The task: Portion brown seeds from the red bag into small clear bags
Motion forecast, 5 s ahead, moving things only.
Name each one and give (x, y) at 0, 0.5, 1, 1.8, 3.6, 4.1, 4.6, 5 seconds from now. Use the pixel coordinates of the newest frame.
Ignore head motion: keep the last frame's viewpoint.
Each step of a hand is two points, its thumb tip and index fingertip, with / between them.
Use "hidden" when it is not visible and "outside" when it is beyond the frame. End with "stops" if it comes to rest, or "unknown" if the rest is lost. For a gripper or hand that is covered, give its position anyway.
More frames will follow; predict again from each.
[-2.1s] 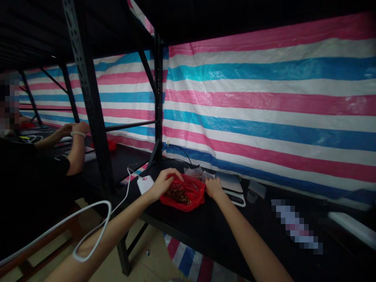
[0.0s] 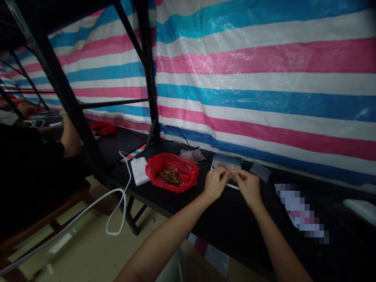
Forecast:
small clear zip bag: (230, 172) (231, 173) (216, 166) (171, 163) (252, 173) (241, 168) (253, 174) (255, 174)
left hand: (230, 173)/(231, 178) (229, 173)/(228, 172) (208, 161)/(208, 161) (172, 156)/(173, 156) (245, 167)/(244, 169) (235, 166)/(234, 164) (244, 179)/(240, 181) (246, 179)/(241, 181)
right hand: (231, 171)/(229, 172) (233, 171)/(231, 174) (221, 168)/(220, 159) (176, 160)/(172, 158) (242, 176)/(239, 169) (238, 177)/(236, 176) (258, 172)/(254, 170) (267, 171)/(265, 168)

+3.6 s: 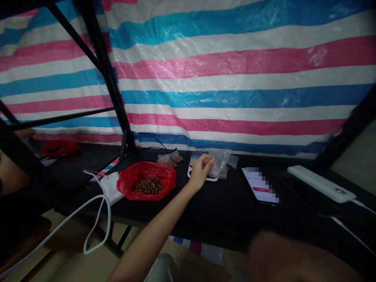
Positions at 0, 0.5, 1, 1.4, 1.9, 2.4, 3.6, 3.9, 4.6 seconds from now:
left hand: (213, 159)/(213, 161) (207, 160)/(206, 158) (216, 170)/(214, 172) (217, 169)/(215, 172) (214, 166)/(214, 170) (208, 161)/(208, 163) (213, 167)/(212, 169) (212, 166)/(211, 170) (215, 170)/(214, 173)
right hand: (211, 168)/(209, 162) (211, 169)/(210, 169) (225, 161)/(223, 160) (232, 159)/(231, 156) (220, 165)/(220, 163) (217, 168)/(217, 167) (217, 169)/(216, 170) stops

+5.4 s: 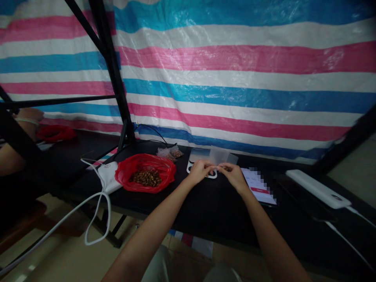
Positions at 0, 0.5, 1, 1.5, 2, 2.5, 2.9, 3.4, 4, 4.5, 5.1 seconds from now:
small clear zip bag: (219, 157) (218, 158) (225, 158) (230, 158) (237, 158) stops
small clear zip bag: (169, 152) (169, 152) (169, 152) (169, 151) (180, 147) (207, 152) (214, 157) (213, 158) (211, 160) (205, 157) (210, 159)
left hand: (216, 167)/(216, 169) (212, 161)/(213, 167) (182, 149)/(183, 143) (172, 156)/(170, 150) (185, 146)/(185, 141) (202, 151)/(200, 149) (211, 162)/(209, 164) (214, 167)/(209, 169) (209, 158)/(203, 161) (211, 165)/(209, 164) (211, 161)/(209, 167)

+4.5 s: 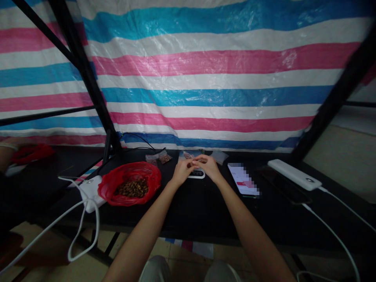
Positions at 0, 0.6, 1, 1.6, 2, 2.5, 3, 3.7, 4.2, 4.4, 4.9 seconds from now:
small clear zip bag: (192, 158) (196, 161) (196, 159) (196, 159) (197, 161) (197, 161) (194, 166) (196, 166) (195, 167) (195, 165) (190, 167)
left hand: (198, 166)/(197, 165) (197, 162)/(196, 168) (194, 160)/(193, 167) (195, 160)/(193, 166) (196, 159)/(195, 166) (194, 159)/(194, 165) (194, 162)/(189, 167) (196, 162)/(192, 168) (194, 162)/(191, 168) (193, 160)/(189, 166) (188, 162)/(187, 168)
right hand: (193, 162)/(193, 161) (196, 160)/(197, 161) (194, 158)/(198, 161) (195, 159)/(198, 162) (196, 158)/(198, 167) (197, 159)/(199, 167) (195, 162)/(197, 169) (194, 161)/(197, 168) (195, 163)/(197, 170) (195, 159)/(195, 168) (191, 161)/(194, 171)

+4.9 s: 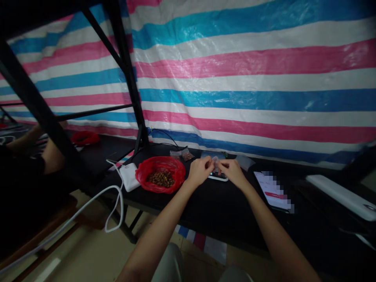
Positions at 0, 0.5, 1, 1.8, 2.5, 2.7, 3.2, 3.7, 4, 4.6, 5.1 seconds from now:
small clear zip bag: (216, 167) (187, 156) (163, 158) (161, 162) (160, 160) (158, 161) (173, 148) (217, 156) (219, 159) (209, 155) (214, 159)
left hand: (213, 162)/(211, 167) (185, 149)/(185, 153) (158, 149)/(158, 157) (149, 155)/(153, 147) (154, 156)/(156, 153) (159, 163)/(160, 157) (174, 157)/(172, 155) (218, 164)/(212, 159) (218, 165)/(211, 159) (215, 165)/(209, 159) (217, 169)/(210, 162)
right hand: (215, 162)/(218, 172) (188, 148)/(192, 157) (163, 149)/(167, 157) (162, 157)/(163, 156) (166, 154)/(165, 155) (166, 154)/(164, 154) (248, 156)/(249, 149) (301, 193)/(320, 190) (300, 201)/(321, 196) (343, 241)/(360, 229) (239, 175)/(239, 164)

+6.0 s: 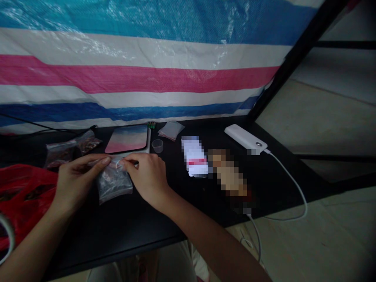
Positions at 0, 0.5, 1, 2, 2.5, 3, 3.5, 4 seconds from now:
small clear zip bag: (114, 179) (111, 179) (105, 184) (96, 165) (91, 154) (104, 145) (116, 143) (108, 152)
left hand: (111, 161)/(108, 157) (107, 161)/(105, 157) (104, 160)/(100, 156) (87, 153)/(78, 138) (111, 164)/(106, 166) (108, 162)/(105, 162) (114, 162)/(111, 162) (118, 168)/(115, 168)
right hand: (118, 161)/(120, 161) (116, 168)/(118, 167) (108, 175)/(115, 177) (110, 174)/(116, 177) (117, 163)/(122, 161) (124, 160)/(125, 160) (126, 161)/(128, 163) (125, 165)/(123, 164)

